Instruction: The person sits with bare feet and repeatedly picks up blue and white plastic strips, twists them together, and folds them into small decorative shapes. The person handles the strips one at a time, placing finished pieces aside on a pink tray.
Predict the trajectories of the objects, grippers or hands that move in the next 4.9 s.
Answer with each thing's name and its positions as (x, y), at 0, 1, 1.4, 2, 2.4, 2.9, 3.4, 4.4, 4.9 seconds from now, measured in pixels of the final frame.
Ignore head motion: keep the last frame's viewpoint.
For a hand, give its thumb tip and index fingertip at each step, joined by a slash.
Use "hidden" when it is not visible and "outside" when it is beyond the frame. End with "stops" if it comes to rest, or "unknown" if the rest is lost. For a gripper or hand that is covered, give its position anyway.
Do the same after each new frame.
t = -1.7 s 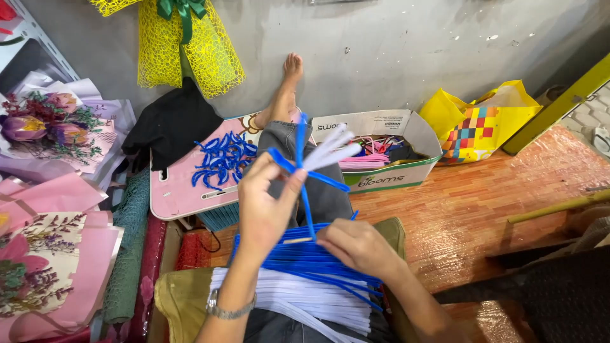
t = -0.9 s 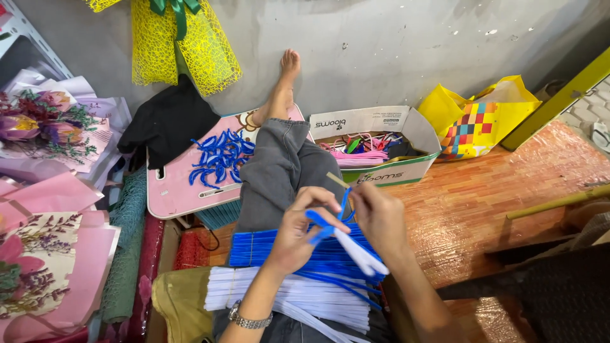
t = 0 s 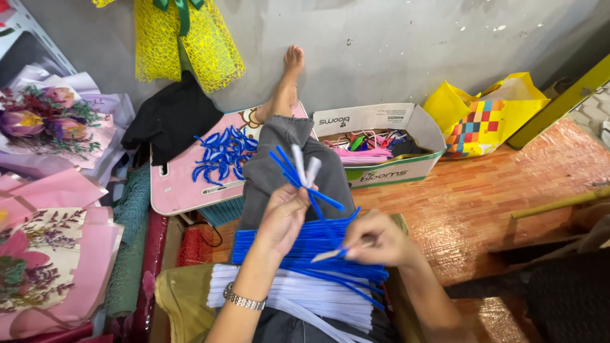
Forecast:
blue and white pipe cleaner bunch: (306, 189) (310, 204) (295, 189) (301, 190) (326, 214) (308, 199) (308, 188) stops
thin wooden stick: (334, 253) (345, 189) (339, 227) (325, 238) (342, 199) (347, 199) (327, 218) (339, 222) (318, 216)
left hand: (305, 189)/(308, 187) (317, 211)/(319, 192) (297, 196)/(306, 193) (303, 194)/(307, 186) (331, 212)/(337, 215) (314, 204)/(323, 200) (309, 187)/(315, 186) (312, 189)/(312, 196) (306, 187)/(301, 199)
right hand: (344, 258)/(347, 254) (346, 193)/(348, 195) (349, 229)/(352, 225) (329, 241)/(332, 243) (344, 203)/(342, 202) (358, 205)/(353, 208) (331, 221)/(329, 219) (326, 221)/(328, 215) (320, 219)/(319, 216)

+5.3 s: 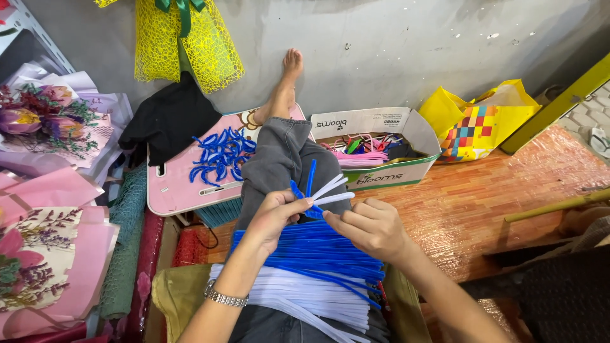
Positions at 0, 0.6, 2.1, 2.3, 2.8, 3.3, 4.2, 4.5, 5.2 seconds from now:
blue and white pipe cleaner bunch: (311, 199) (310, 194) (309, 201) (301, 198) (275, 184) (296, 200) (288, 204) (283, 201) (308, 211)
thin wooden stick: (322, 213) (328, 205) (339, 209) (342, 203) (299, 277) (307, 275) stops
left hand: (313, 200)/(307, 210) (309, 194)/(310, 200) (311, 202)/(310, 208) (302, 198)/(301, 204) (274, 190)/(276, 190) (298, 202)/(296, 196) (288, 206)/(285, 205) (281, 203)/(285, 203) (310, 216)/(312, 220)
right hand: (336, 214)/(327, 218) (331, 213)/(332, 212) (343, 210)/(348, 211) (354, 202)/(359, 207) (309, 274)/(306, 273) (325, 203)/(323, 200) (313, 215)/(313, 213) (313, 218)/(315, 227) (400, 169)/(397, 175)

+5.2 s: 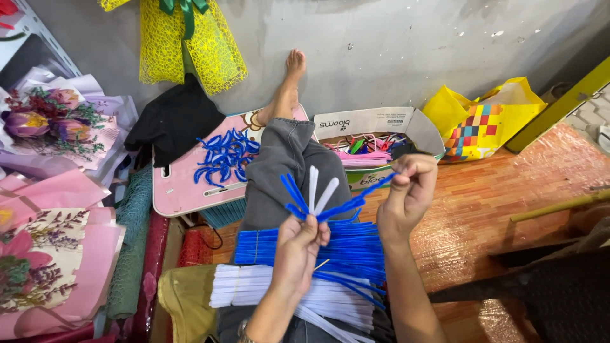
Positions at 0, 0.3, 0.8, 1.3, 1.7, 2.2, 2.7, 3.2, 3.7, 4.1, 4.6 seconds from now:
blue and white pipe cleaner bunch: (314, 212) (302, 208) (300, 197) (326, 209) (317, 209) (299, 209) (275, 199) (284, 189) (330, 211) (301, 196) (322, 208)
left hand: (315, 217)/(317, 220) (305, 213)/(304, 217) (300, 201)/(299, 198) (319, 221)/(322, 205) (307, 216)/(313, 206) (295, 213)/(295, 208) (271, 200)/(272, 199) (274, 194)/(282, 187) (325, 216)/(326, 213) (299, 202)/(298, 200) (320, 212)/(324, 208)
right hand: (405, 169)/(402, 175) (379, 211)/(381, 225) (379, 177)/(389, 160) (325, 222)/(324, 210) (332, 223)/(330, 215) (321, 221)/(324, 220) (317, 215)/(316, 223) (338, 273)/(325, 257) (372, 236)/(354, 218) (419, 180)/(405, 147) (330, 210)/(302, 187)

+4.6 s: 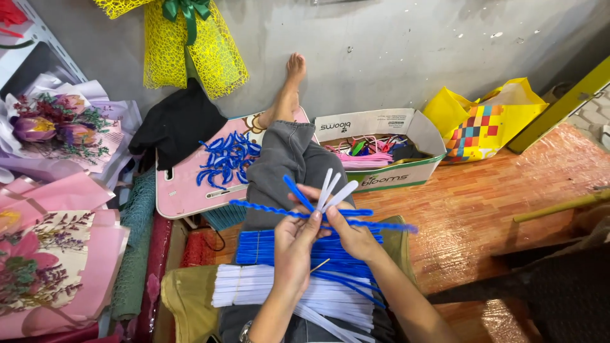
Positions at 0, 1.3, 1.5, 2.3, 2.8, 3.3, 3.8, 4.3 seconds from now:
blue and white pipe cleaner bunch: (320, 208) (332, 223) (333, 227) (345, 225) (348, 230) (354, 224) (362, 224) (368, 229)
left hand: (319, 212)/(323, 208) (331, 233)/(336, 241) (334, 238)/(334, 257) (334, 229)/(339, 247) (339, 237)/(341, 247) (340, 228)/(346, 227) (344, 232)/(356, 215) (346, 235)/(357, 231)
right hand: (327, 209)/(300, 188) (329, 223)/(302, 203) (329, 233)/(302, 208) (338, 227)/(306, 197) (328, 235)/(300, 211) (346, 216)/(311, 201) (355, 216)/(316, 196) (361, 219)/(322, 196)

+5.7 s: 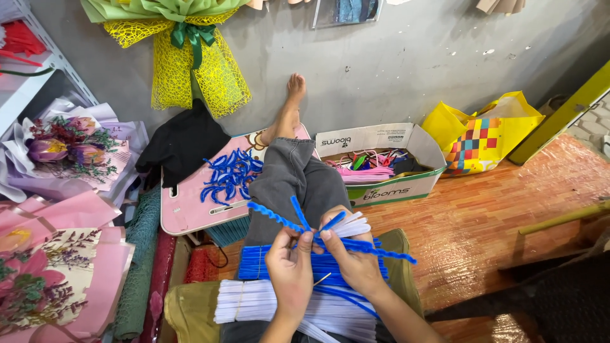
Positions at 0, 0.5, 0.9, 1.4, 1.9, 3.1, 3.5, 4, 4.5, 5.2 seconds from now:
blue and white pipe cleaner bunch: (326, 232) (336, 240) (342, 240) (344, 240) (353, 249) (353, 248) (356, 257) (351, 262) (306, 247) (326, 247)
left hand: (308, 231)/(311, 238) (328, 247)/(320, 259) (331, 249)/(334, 248) (341, 256)/(343, 255) (339, 255)/(351, 267) (342, 250)/(348, 248) (334, 252)/(342, 268) (339, 256)/(339, 269) (291, 239)/(301, 256) (316, 246)/(316, 257)
right hand: (326, 228)/(323, 227) (332, 244)/(310, 228) (326, 241)/(296, 227) (334, 239)/(301, 241) (344, 254)/(300, 228) (343, 239)/(304, 223) (345, 251)/(305, 229) (348, 249)/(304, 226) (325, 259)/(331, 252) (328, 263)/(300, 211)

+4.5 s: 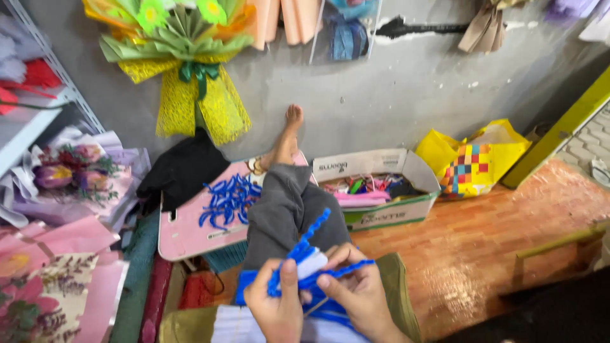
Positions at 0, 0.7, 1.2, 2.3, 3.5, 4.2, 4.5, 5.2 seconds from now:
blue and white pipe cleaner bunch: (303, 267) (322, 267) (343, 277) (348, 260) (363, 267) (367, 266) (349, 252) (321, 242)
left hand: (289, 260)/(298, 277) (312, 266)/(313, 277) (332, 272)/(341, 280) (329, 268)/(334, 266) (354, 286)/(329, 281) (349, 277)/(335, 287) (332, 265)/(331, 269) (310, 253)/(311, 267)
right hand: (321, 279)/(327, 272) (323, 282)/(297, 231) (344, 267)/(298, 248) (352, 241)/(317, 223) (370, 242)/(329, 227) (371, 245)/(331, 228) (362, 263)/(331, 217) (330, 260)/(339, 245)

